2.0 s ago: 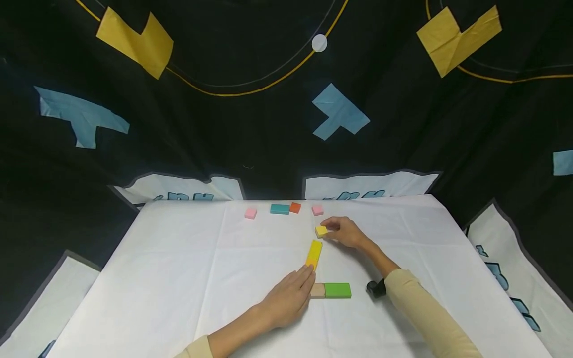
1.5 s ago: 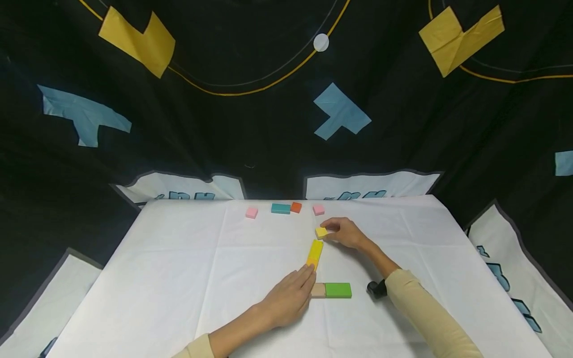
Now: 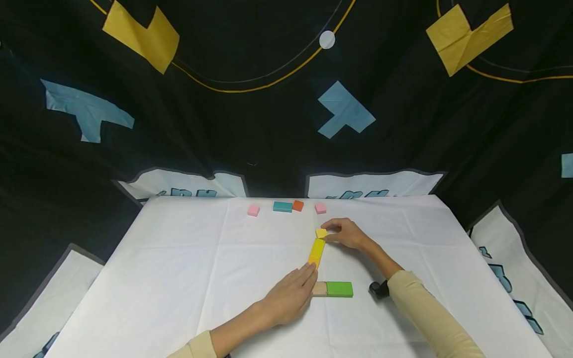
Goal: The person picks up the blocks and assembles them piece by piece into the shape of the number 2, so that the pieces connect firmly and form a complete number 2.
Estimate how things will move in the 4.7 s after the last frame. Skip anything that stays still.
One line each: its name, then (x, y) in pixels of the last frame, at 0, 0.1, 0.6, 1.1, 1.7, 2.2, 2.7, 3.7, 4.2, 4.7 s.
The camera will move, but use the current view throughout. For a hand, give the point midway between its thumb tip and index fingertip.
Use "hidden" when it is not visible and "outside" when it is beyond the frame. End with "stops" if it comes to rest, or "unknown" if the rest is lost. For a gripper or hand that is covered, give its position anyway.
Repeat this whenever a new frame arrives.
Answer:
small pink square block: (321, 208) (321, 208) (321, 208) (321, 208) (321, 208) (321, 208) (320, 208) (319, 213) (319, 217) (318, 220)
right hand: (315, 233) (315, 233) (315, 232) (315, 230) (320, 214) (316, 211) (316, 208) (313, 212) (312, 215) (312, 217)

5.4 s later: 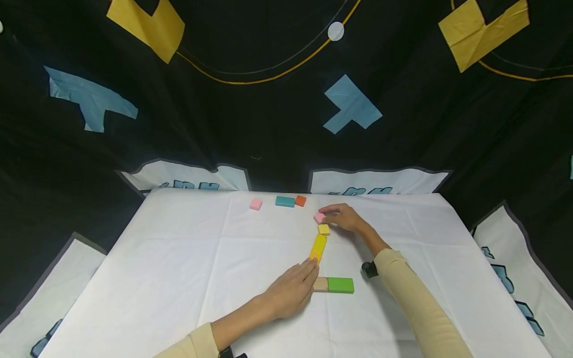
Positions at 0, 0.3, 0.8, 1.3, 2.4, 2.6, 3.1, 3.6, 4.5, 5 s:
right hand: (313, 215) (313, 216) (313, 217) (313, 217) (312, 217) (311, 215) (306, 203) (301, 200) stops

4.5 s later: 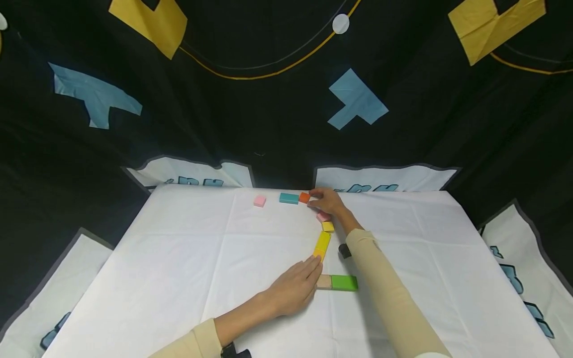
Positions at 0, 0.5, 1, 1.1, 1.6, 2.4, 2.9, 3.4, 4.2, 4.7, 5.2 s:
small orange square block: (304, 198) (305, 197) (304, 198) (304, 198) (305, 199) (314, 200) (314, 201) (314, 203) (314, 207) stops

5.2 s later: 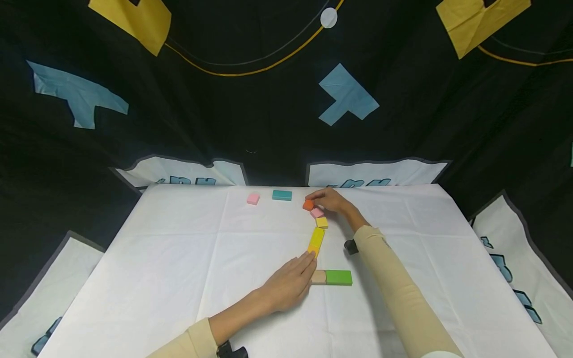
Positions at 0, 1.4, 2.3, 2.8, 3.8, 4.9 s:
right hand: (304, 200) (304, 205) (304, 215) (305, 216) unknown

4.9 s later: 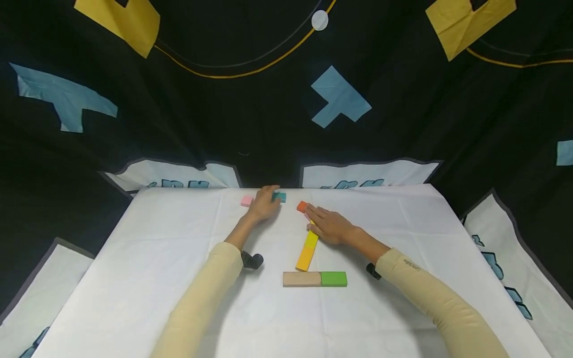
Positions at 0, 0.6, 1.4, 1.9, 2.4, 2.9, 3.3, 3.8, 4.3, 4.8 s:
teal rectangular block: (278, 197) (279, 197) (281, 198) (287, 202) stops
left hand: (272, 192) (270, 194) (271, 196) (278, 200) (280, 202) (280, 202) (278, 198) (260, 192) (243, 194) (242, 198)

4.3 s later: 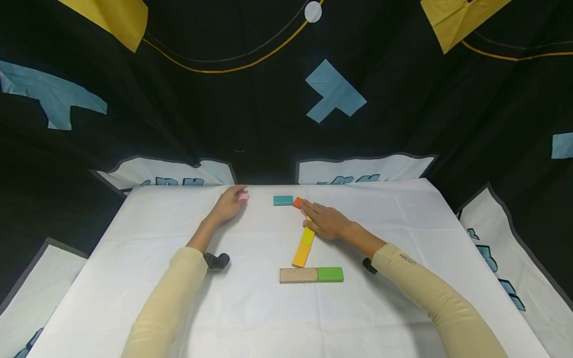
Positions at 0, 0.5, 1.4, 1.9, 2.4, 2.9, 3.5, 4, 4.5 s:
small pink square block: (244, 197) (243, 198) (250, 198) (259, 199) (263, 200) (267, 200) stops
left hand: (239, 191) (237, 195) (244, 195) (253, 197) (258, 198) stops

